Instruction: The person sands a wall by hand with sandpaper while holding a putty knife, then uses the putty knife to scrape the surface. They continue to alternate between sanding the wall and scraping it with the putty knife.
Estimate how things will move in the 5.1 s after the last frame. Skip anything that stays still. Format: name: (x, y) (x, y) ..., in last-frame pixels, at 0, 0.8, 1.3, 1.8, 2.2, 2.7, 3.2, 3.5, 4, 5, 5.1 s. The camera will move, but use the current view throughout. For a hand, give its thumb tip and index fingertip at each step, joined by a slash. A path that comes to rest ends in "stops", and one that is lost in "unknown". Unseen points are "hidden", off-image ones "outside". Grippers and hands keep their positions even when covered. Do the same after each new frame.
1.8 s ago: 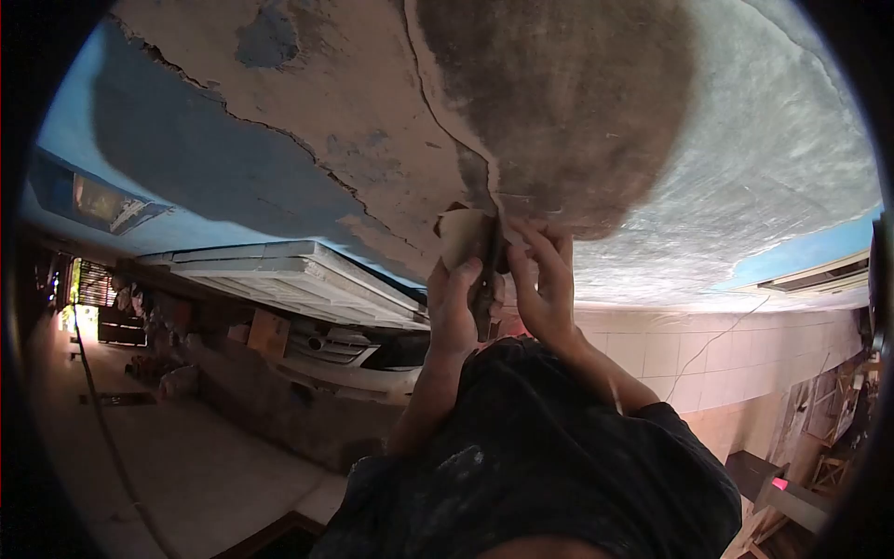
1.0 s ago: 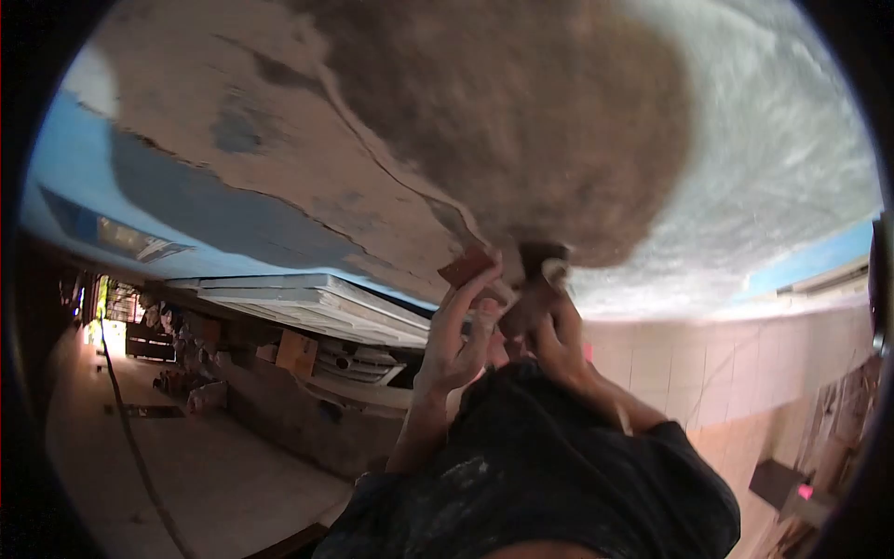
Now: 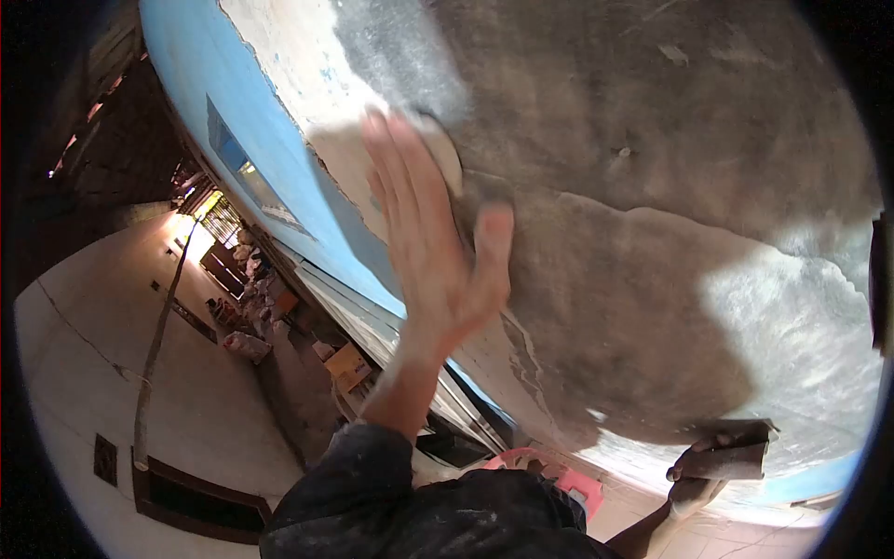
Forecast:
flat sandpaper sheet with tan backing: (439, 157) (479, 224) (464, 182) (462, 167) (459, 202) (454, 198) (430, 156) (465, 213) (397, 158) (364, 149) (412, 196)
curled brown sandpaper sheet: (724, 461) (716, 468) (713, 469) (712, 467) (709, 467) (700, 466) (702, 465) (705, 461) (718, 449) (725, 444) (725, 446)
putty knife: (740, 433) (733, 443) (727, 444) (727, 442) (724, 443) (716, 444) (718, 443) (722, 438) (730, 426) (736, 420) (737, 422)
left hand: (528, 227)/(406, 133) (544, 269)/(435, 179) (540, 239)/(424, 136) (546, 228)/(417, 126) (520, 248)/(415, 155) (517, 254)/(424, 180) (484, 189)/(381, 117) (527, 254)/(432, 162) (467, 197)/(372, 118) (491, 201)/(410, 110) (523, 248)/(444, 151)
right hand: (723, 466)/(727, 441) (720, 466)/(723, 442) (717, 467)/(718, 442) (719, 465)/(718, 440) (713, 467)/(711, 441) (705, 473)/(704, 446) (711, 470)/(707, 443) (714, 469)/(709, 441) (719, 452)/(712, 434) (732, 447)/(708, 434) (724, 451)/(708, 436)

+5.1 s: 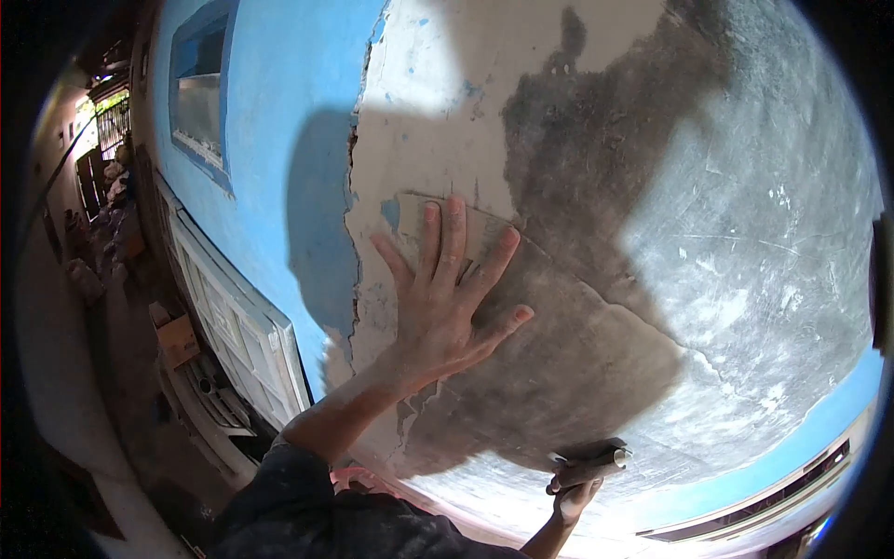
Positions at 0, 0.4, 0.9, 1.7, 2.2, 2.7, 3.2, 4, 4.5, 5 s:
flat sandpaper sheet with tan backing: (454, 231) (466, 207) (478, 148) (508, 144) (483, 175) (471, 174) (458, 202) (490, 182) (520, 171) (482, 230)
left hand: (528, 305)/(508, 215) (533, 293)/(501, 194) (537, 236)/(508, 134) (573, 263)/(551, 140) (537, 245)/(540, 187) (527, 247)/(482, 146) (515, 236)/(477, 156) (517, 250)/(505, 167) (563, 230)/(530, 120) (551, 329)/(531, 220)

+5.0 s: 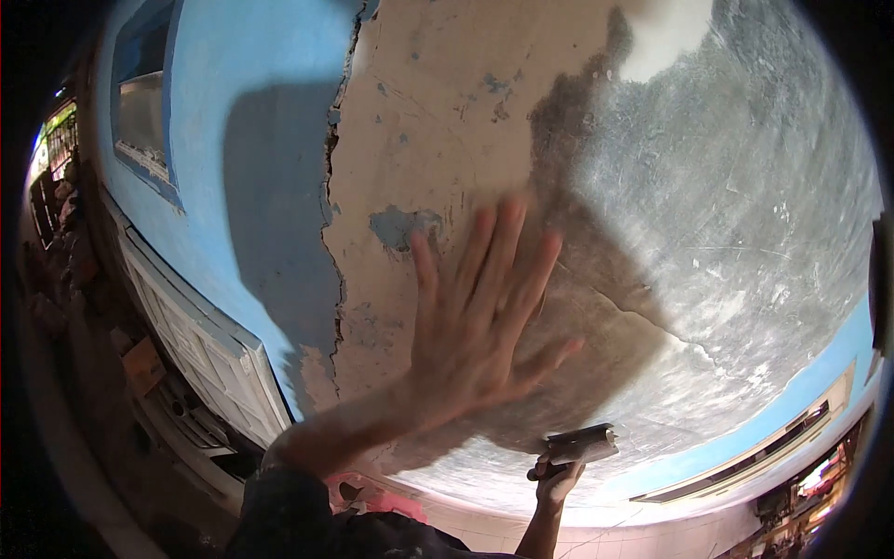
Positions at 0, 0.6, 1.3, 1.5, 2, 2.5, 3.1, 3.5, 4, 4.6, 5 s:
flat sandpaper sheet with tan backing: (496, 245) (518, 195) (526, 218) (527, 194) (511, 262) (518, 236) (551, 166) (561, 168) (547, 233) (543, 266) (552, 253)
curled brown sandpaper sheet: (581, 449) (583, 446) (580, 452) (578, 451) (573, 453) (565, 459) (558, 461) (569, 457) (570, 451) (574, 448) (583, 454)
putty knife: (587, 433) (589, 431) (584, 435) (581, 434) (574, 438) (566, 444) (559, 447) (573, 442) (572, 437) (575, 437) (574, 470)
left hand: (573, 344)/(555, 236) (597, 310)/(577, 182) (587, 319)/(589, 200) (593, 315)/(589, 195) (555, 351)/(554, 250) (549, 338)/(549, 230) (571, 305)/(575, 177) (600, 301)/(608, 177) (598, 339)/(597, 235) (590, 352)/(598, 256) (591, 349)/(597, 250)
right hand: (587, 450)/(559, 446) (586, 449)/(566, 445) (580, 450)/(563, 449) (580, 449)/(557, 450) (578, 453)/(560, 451) (572, 458)/(551, 457) (563, 460)/(558, 449) (571, 457)/(556, 451) (574, 454)/(559, 450) (577, 452)/(551, 458) (583, 460)/(556, 469)

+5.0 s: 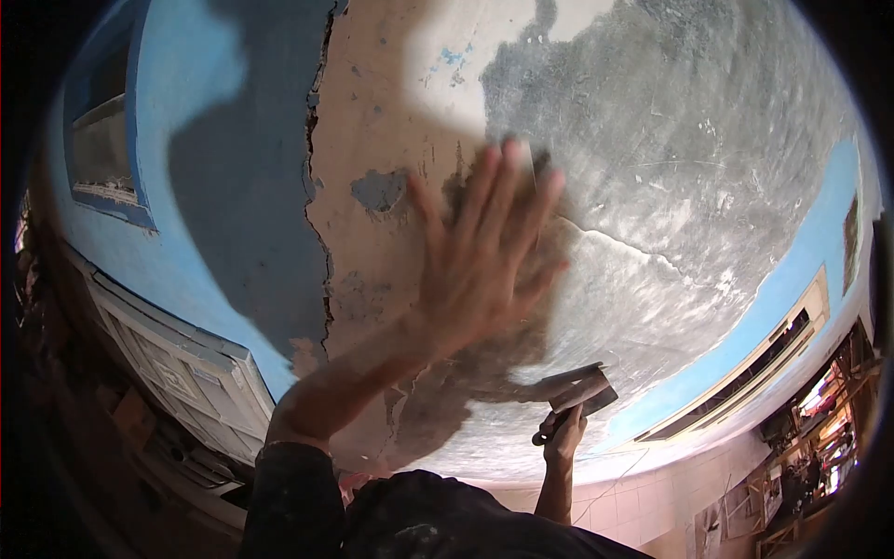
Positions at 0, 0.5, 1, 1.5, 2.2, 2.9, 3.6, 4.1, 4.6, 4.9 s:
flat sandpaper sheet with tan backing: (514, 189) (481, 111) (490, 187) (480, 170) (471, 139) (473, 173) (451, 197) (452, 167) (451, 167) (470, 140)
putty knife: (576, 408) (574, 403) (573, 401) (565, 399) (564, 399) (568, 379) stops
left hand: (565, 265)/(552, 179) (580, 208)/(557, 104) (554, 256)/(530, 169) (547, 241)/(521, 147) (554, 227)/(528, 134) (528, 223)/(497, 123) (497, 249)/(467, 177) (494, 222)/(471, 156) (509, 227)/(466, 152) (519, 216)/(482, 130)
right hand: (581, 397)/(559, 411) (579, 390)/(556, 403) (579, 386)/(555, 404) (574, 383)/(551, 398) stops

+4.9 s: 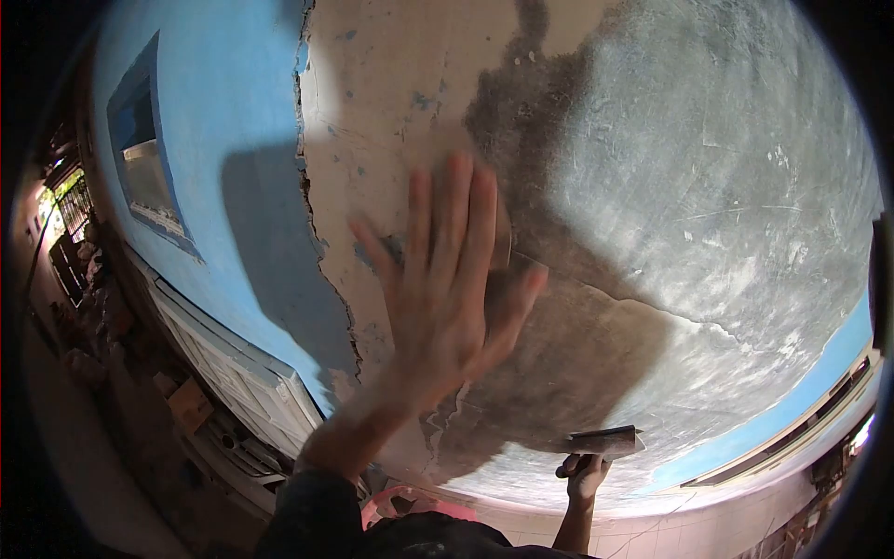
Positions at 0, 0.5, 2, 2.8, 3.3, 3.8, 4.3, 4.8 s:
flat sandpaper sheet with tan backing: (468, 196) (472, 255) (481, 272) (471, 306) (429, 417) (407, 448) (422, 452) (411, 446)
curled brown sandpaper sheet: (605, 444) (605, 444) (591, 447) (596, 458) (519, 438) (433, 446) (388, 464) (381, 452)
putty knife: (608, 432) (608, 431) (591, 460) (609, 471) (558, 440) (437, 427) (421, 437) (396, 499)
left hand: (533, 284)/(478, 185) (520, 308)/(491, 238) (556, 359)/(519, 279) (512, 351)/(493, 300) (413, 435)/(419, 412) (407, 458)/(413, 444) (381, 460)/(402, 447) (377, 451)/(395, 446)
right hand: (605, 444)/(585, 445) (600, 443)/(587, 445) (587, 444)/(574, 458) (586, 456)/(581, 465) (512, 448)/(518, 455) (417, 472)/(435, 455) (433, 472)/(437, 465) (426, 475)/(445, 455)

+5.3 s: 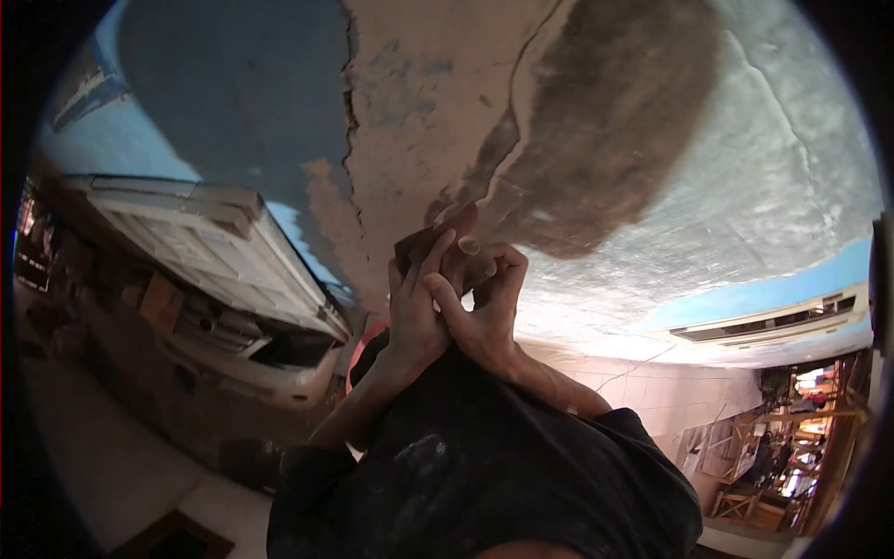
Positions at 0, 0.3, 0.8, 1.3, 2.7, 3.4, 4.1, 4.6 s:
flat sandpaper sheet with tan backing: (434, 238) (435, 226) (393, 198) (394, 192) (380, 188) (352, 210) (358, 213) (356, 217)
curled brown sandpaper sheet: (472, 263) (554, 208) hidden outside outside outside outside outside
left hand: (461, 273)/(449, 234) (469, 278)/(441, 223) (402, 228)/(394, 203) (394, 213)/(392, 197) (380, 203)/(383, 195) (341, 224)/(356, 218) (347, 221)/(361, 217) (347, 226)/(358, 224)
right hand: (432, 285)/(481, 247) (530, 226)/(556, 192) unknown

